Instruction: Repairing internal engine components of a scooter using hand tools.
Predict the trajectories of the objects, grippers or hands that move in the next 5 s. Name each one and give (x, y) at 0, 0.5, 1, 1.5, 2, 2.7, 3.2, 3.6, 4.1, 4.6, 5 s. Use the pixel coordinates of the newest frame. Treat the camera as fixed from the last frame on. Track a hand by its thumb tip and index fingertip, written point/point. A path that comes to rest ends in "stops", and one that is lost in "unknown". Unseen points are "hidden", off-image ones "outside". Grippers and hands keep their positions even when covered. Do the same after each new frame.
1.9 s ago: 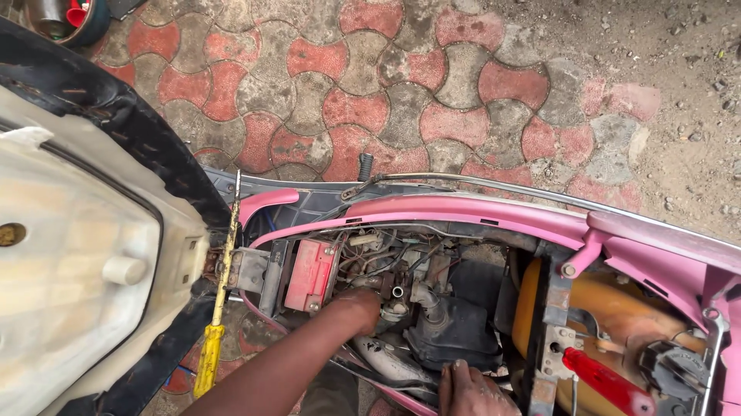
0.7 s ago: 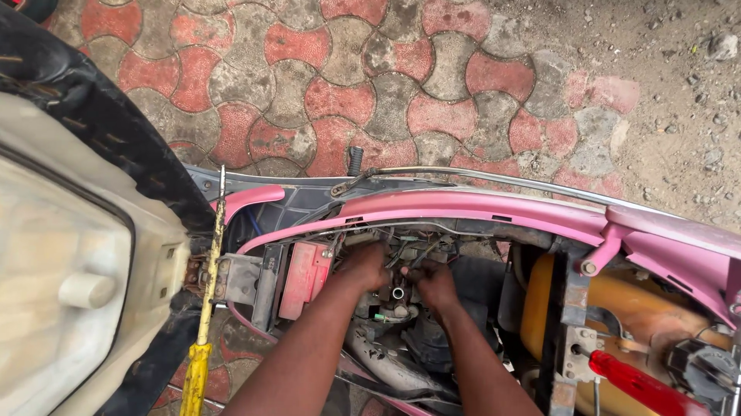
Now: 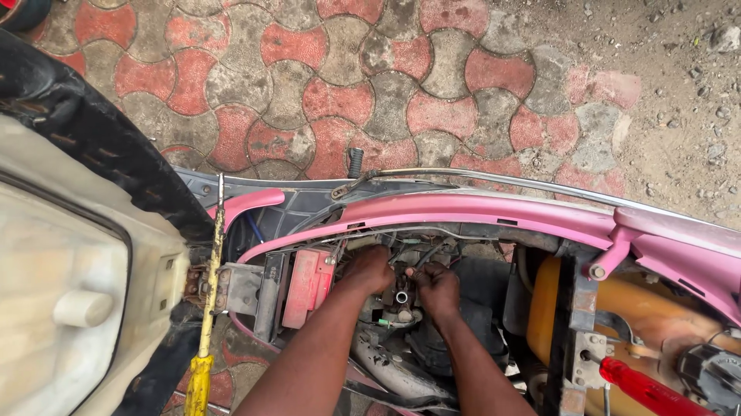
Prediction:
left hand: (388, 269)/(384, 260) (383, 267)/(384, 260) (386, 268)/(386, 259) (389, 267)/(385, 258) (390, 268)/(387, 261) (389, 265)/(388, 258) (406, 258)/(400, 257) (383, 325)/(405, 339) (254, 406)/(258, 399) (255, 299)/(256, 298) (238, 379)/(236, 379)
right hand: (409, 270)/(419, 281) (409, 269)/(418, 277) (412, 268)/(419, 275) (412, 265)/(420, 270) (411, 263)/(420, 268) (417, 253)/(425, 261) (439, 257)/(420, 266) (462, 404)/(436, 362) outside/(423, 410) (383, 412)/(405, 394) outside

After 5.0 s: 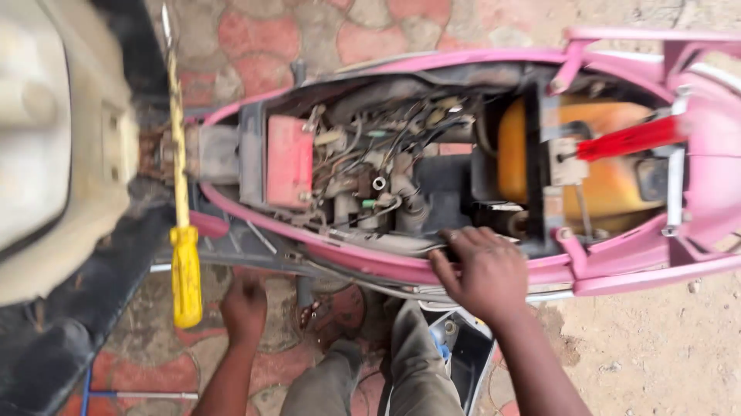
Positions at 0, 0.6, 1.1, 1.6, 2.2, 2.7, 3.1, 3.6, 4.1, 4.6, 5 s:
red-handled screwdriver: (619, 141) (671, 143) (587, 128) (470, 182) (431, 167) (430, 158) (432, 160) (434, 156) (426, 153) (431, 151) (424, 156)
left hand: (258, 280)/(256, 281) (393, 295)/(397, 282) (473, 84)/(491, 97) (427, 139)/(430, 131) (413, 132)/(406, 133) (411, 133)/(406, 129) (406, 134)/(403, 129) (403, 130)/(397, 129) (400, 129)/(394, 127) (388, 135)/(390, 132) (391, 135)/(385, 136)
right hand: (432, 251)/(448, 233) (632, 149)/(707, 99) (614, 118)/(620, 117) (468, 190)/(469, 172) (434, 165)/(438, 161) (436, 157)/(430, 154) (447, 160)/(439, 157) (452, 155)/(432, 147) (444, 155)/(425, 143) (455, 149)/(427, 143) (445, 157)/(423, 153)

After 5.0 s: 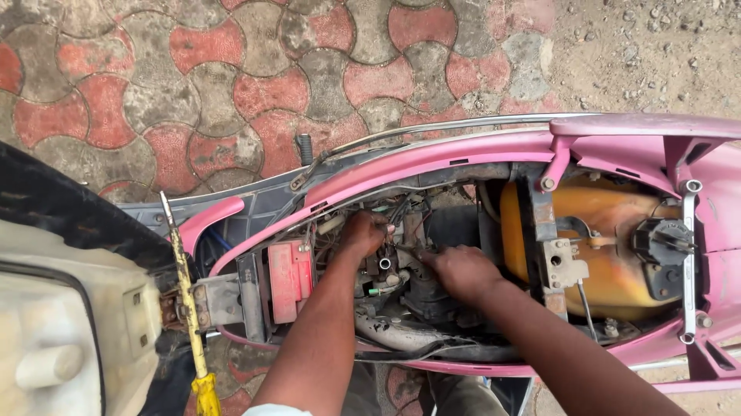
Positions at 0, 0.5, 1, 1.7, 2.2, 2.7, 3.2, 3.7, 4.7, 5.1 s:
red-handled screwdriver: (425, 258) (426, 263) (425, 261) (423, 271) (418, 268) (417, 268) (421, 270) (399, 251) (408, 257) (411, 260)
left hand: (393, 228)/(388, 226) (389, 227)/(385, 221) (390, 225)/(383, 220) (392, 218)/(390, 218) (392, 213)/(392, 219) (427, 206)/(422, 206) (445, 192)/(441, 198) (453, 183)/(424, 183) (438, 170)/(442, 169) (339, 225)/(346, 216)
right hand: (444, 264)/(423, 255) (431, 275)/(415, 250) (439, 269)/(415, 252) (427, 286)/(417, 260) (422, 282)/(413, 258) (423, 281)/(412, 256) (419, 275)/(420, 271) (409, 274)/(419, 270) (414, 273)/(416, 267) (425, 273)/(415, 253)

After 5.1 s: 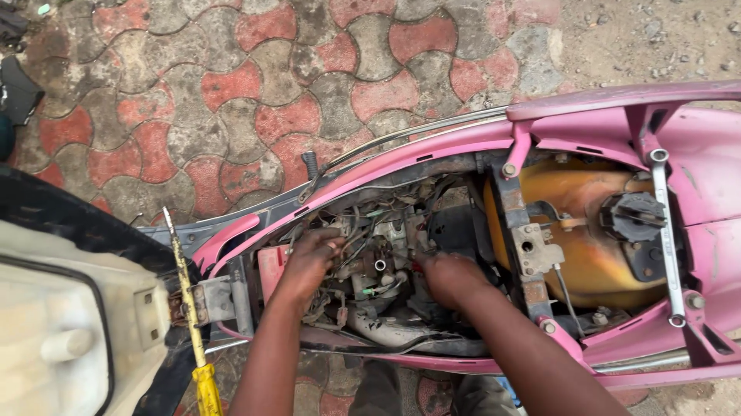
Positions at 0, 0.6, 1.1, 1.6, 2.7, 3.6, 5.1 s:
red-handled screwdriver: (417, 266) (419, 263) (424, 260) (399, 264) (400, 270) (398, 272) (395, 265)
left hand: (339, 241)/(347, 232) (359, 257)/(356, 248) (366, 252)/(363, 252) (373, 270)/(380, 270) (377, 273)/(384, 271) (373, 277)/(386, 276) (374, 266)/(383, 268)
right hand: (431, 277)/(421, 259) (427, 274)/(422, 260) (420, 268)/(426, 257) (419, 295)/(394, 259) (415, 298)/(394, 262) (411, 297)/(392, 262) (411, 295)/(389, 258)

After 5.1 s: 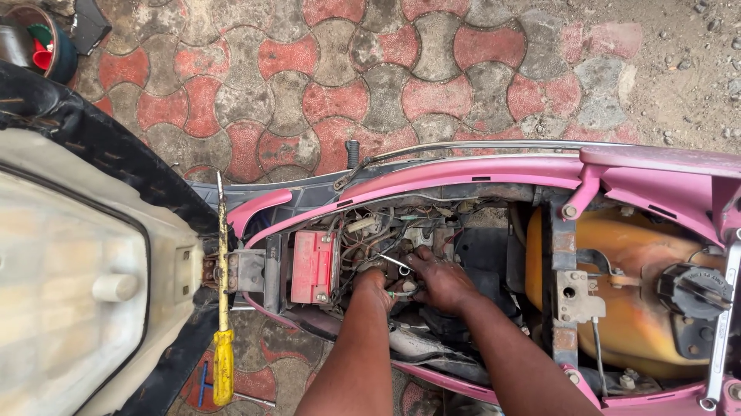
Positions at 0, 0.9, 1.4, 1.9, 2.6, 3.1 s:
red-handled screwdriver: (411, 268) (412, 269) (412, 270) (417, 268) (411, 268) (435, 252)
left hand: (385, 268)/(393, 272) (381, 275)/(392, 274) (379, 272)/(390, 273) (363, 279)/(371, 277) (394, 294)/(378, 279) (374, 265)/(371, 251)
right hand: (420, 301)/(407, 260) (420, 300)/(406, 260) (423, 301)/(407, 259) (424, 299)/(410, 259) (418, 295)/(399, 263) (424, 256)/(424, 244)

